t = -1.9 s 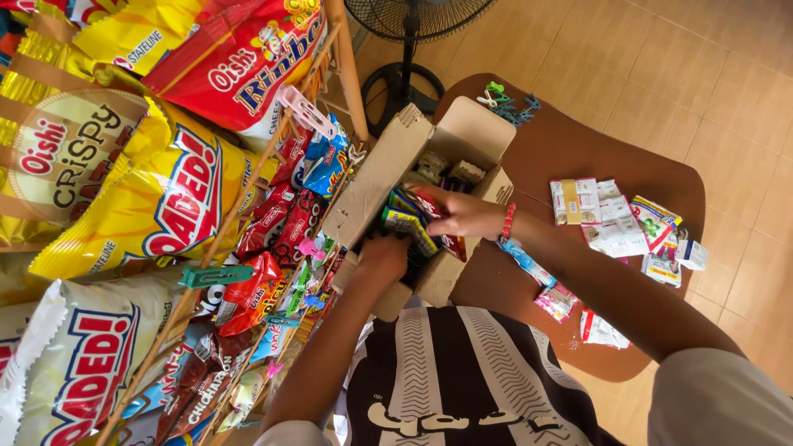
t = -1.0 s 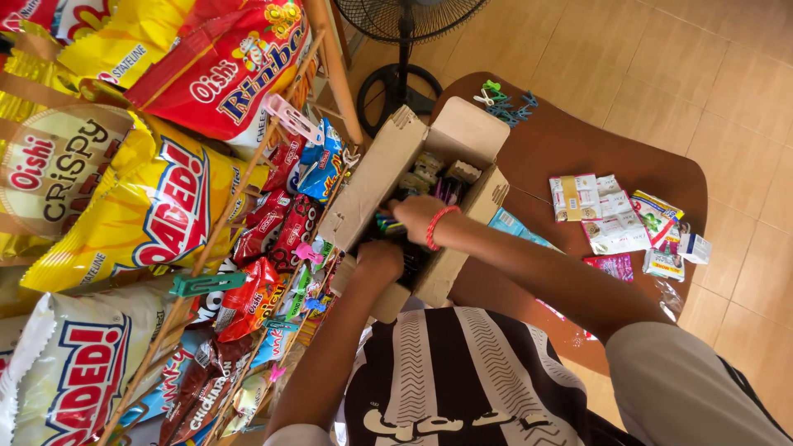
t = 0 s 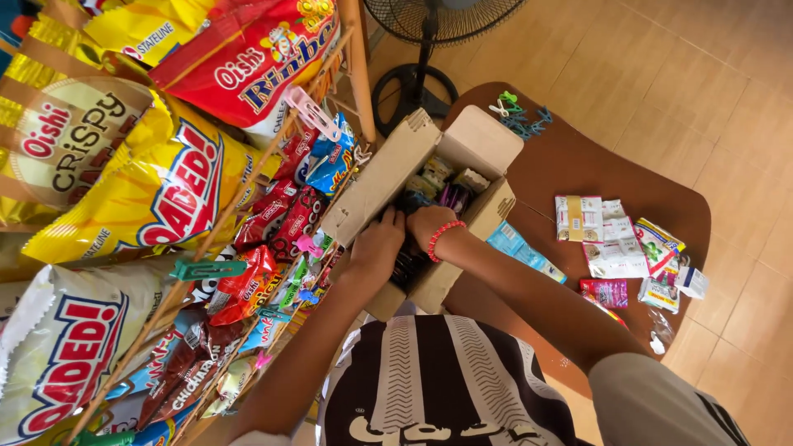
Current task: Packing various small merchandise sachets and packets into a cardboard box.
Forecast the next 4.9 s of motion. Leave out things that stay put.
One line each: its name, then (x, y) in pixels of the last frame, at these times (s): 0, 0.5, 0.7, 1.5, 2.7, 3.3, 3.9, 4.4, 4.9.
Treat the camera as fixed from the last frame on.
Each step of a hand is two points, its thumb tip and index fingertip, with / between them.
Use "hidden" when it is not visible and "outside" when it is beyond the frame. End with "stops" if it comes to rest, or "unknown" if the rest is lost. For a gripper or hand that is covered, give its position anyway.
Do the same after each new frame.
red and pink Colgate sachet bundle: (605, 292) (605, 292) (605, 292) (605, 292) (605, 292) (605, 292) (598, 299) (623, 324) (624, 329)
left hand: (391, 235)/(395, 219) (396, 234)/(396, 232) (395, 231)/(397, 231) (397, 264)/(401, 250) (584, 334)/(590, 332) (577, 343)/(583, 339) (568, 333)/(574, 328) (612, 325)/(601, 308) (629, 312)/(623, 301)
right hand: (416, 251)/(419, 232) (423, 241)/(424, 235) (422, 238)/(425, 234) (427, 270)/(424, 267) (640, 377)/(636, 369) (627, 346)/(637, 325) (606, 308)/(634, 305) (655, 329)/(650, 327) (662, 335)/(650, 314)

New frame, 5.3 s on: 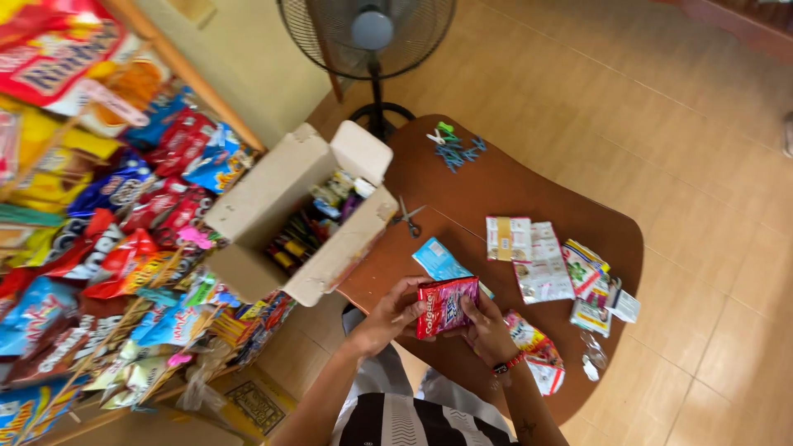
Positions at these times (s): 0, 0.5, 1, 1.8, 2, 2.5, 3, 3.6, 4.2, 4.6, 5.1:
red and pink Colgate sachet bundle: (446, 307) (358, 272) (327, 198) (313, 224) (310, 228) (309, 227) hidden hidden hidden hidden hidden
left hand: (422, 303)/(429, 285) (316, 255)/(319, 237) (314, 240)/(327, 230) (282, 270)/(292, 264) (277, 264)/(290, 254) (290, 268)/(298, 260) (299, 271)/(305, 259) (417, 272)/(426, 269) (520, 323)/(528, 323) (506, 310)/(517, 309) (491, 324)/(503, 321)
right hand: (467, 298)/(453, 287) (354, 269)/(360, 247) (313, 193)/(325, 174) (298, 223)/(297, 213) (303, 225)/(302, 210) (315, 232)/(317, 231) (311, 228)/(311, 227) (430, 280)/(429, 258) (600, 355)/(603, 352) (594, 346)/(609, 342) (612, 321)/(625, 336)

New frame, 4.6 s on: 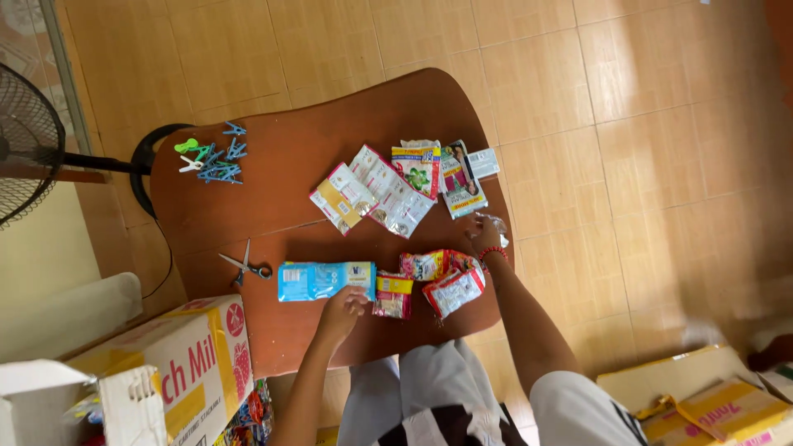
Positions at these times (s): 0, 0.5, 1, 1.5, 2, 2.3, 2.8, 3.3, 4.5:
Cream Silk conditioner sachet strip: (461, 180) (457, 188) (441, 226) (401, 281) (351, 305) (351, 308) (323, 338) (211, 407) outside
small white box: (482, 164) (482, 164) (482, 164) (482, 164) (485, 192) (464, 213) (408, 261) (429, 245) (429, 245)
left hand: (355, 304)/(365, 292) (357, 320)/(367, 305) (368, 314)/(376, 303) (404, 278)/(398, 268) (350, 301)/(345, 293) (348, 303)/(342, 295) (307, 345)/(300, 325) outside/(156, 427) outside
right hand: (466, 232)/(475, 218) (463, 201)/(485, 199) (441, 242)/(442, 244) (448, 290)/(439, 279) (462, 215)/(464, 198) (449, 238)/(450, 221) (385, 293)/(383, 276) (235, 441)/(229, 406) outside

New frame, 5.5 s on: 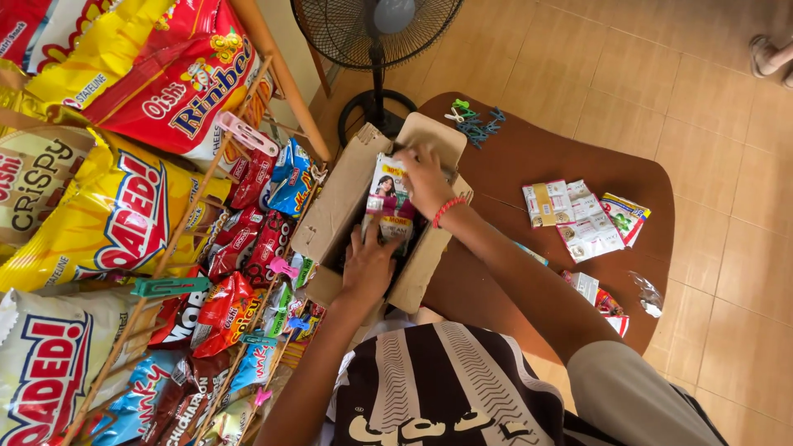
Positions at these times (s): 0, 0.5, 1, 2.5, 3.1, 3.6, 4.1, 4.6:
dark pink sachet bundle with yellow band: (553, 297) (553, 297) (553, 297) (553, 297) (553, 297) (558, 301) (597, 311) (575, 295)
left hand: (391, 265)/(399, 230) (397, 241)/(394, 218) (392, 227)/(390, 204) (555, 294)/(560, 283) (544, 318)/(544, 314) (538, 318)/(538, 316) (574, 275)/(564, 272) (538, 256)/(512, 251)
right hand: (406, 178)/(398, 161) (398, 209)/(383, 179) (397, 205)/(391, 185) (618, 301)/(615, 293) (567, 316)/(563, 321) (548, 302)/(546, 313) (593, 318)/(583, 304) (569, 309)/(581, 276)

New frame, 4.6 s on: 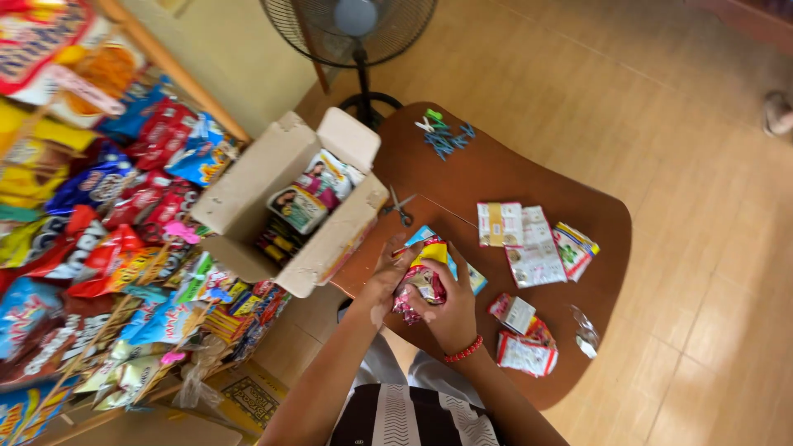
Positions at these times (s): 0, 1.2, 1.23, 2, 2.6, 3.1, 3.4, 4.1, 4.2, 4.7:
dark pink sachet bundle with yellow band: (423, 280) (250, 225) (250, 224) (270, 215) (265, 221) (261, 225) stops
left hand: (418, 243)/(407, 237) (205, 213)/(216, 200) (209, 214)/(219, 200) (248, 232)/(254, 232) (251, 199)/(253, 202) (266, 237)/(301, 213) (271, 222)/(289, 205) (478, 318)/(487, 316) (474, 321)/(483, 318) (461, 323)/(463, 321)
right hand: (408, 290)/(424, 259) (252, 223)/(258, 190) (254, 227)/(256, 199) (282, 236)/(280, 231) (276, 223)/(279, 219) (288, 238)/(298, 217) (293, 232)/(298, 214) (539, 368)/(539, 365) (531, 375)/(528, 368) (523, 350)/(510, 357)

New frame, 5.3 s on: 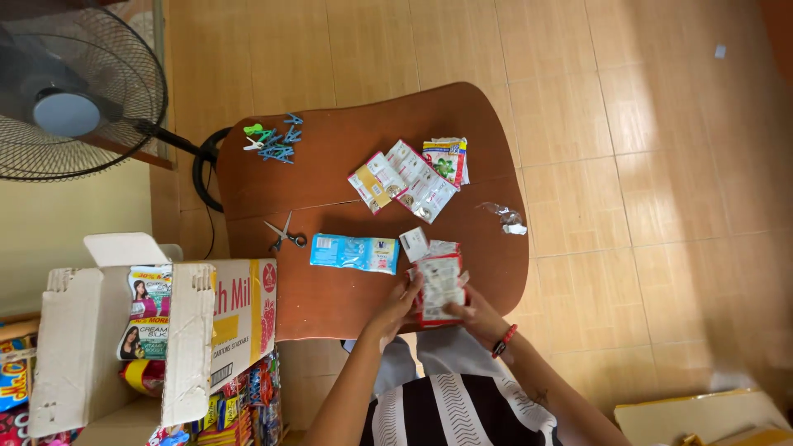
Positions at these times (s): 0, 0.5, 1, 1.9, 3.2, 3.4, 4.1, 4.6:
red and white Surf sachet strip: (439, 285) (384, 309) (351, 300) (317, 274) (313, 322) (288, 336) (65, 432) outside
left hand: (419, 275)/(426, 277) (367, 291)/(379, 281) (334, 310)/(336, 278) (264, 261)/(252, 258) (290, 312)/(270, 297) (251, 333)/(244, 317) outside outside
right hand: (445, 306)/(439, 285) (427, 308)/(426, 294) (365, 291)/(358, 265) (363, 301)/(358, 291) (292, 315)/(302, 273) (260, 330)/(267, 283) outside/(27, 391) outside/(30, 402)

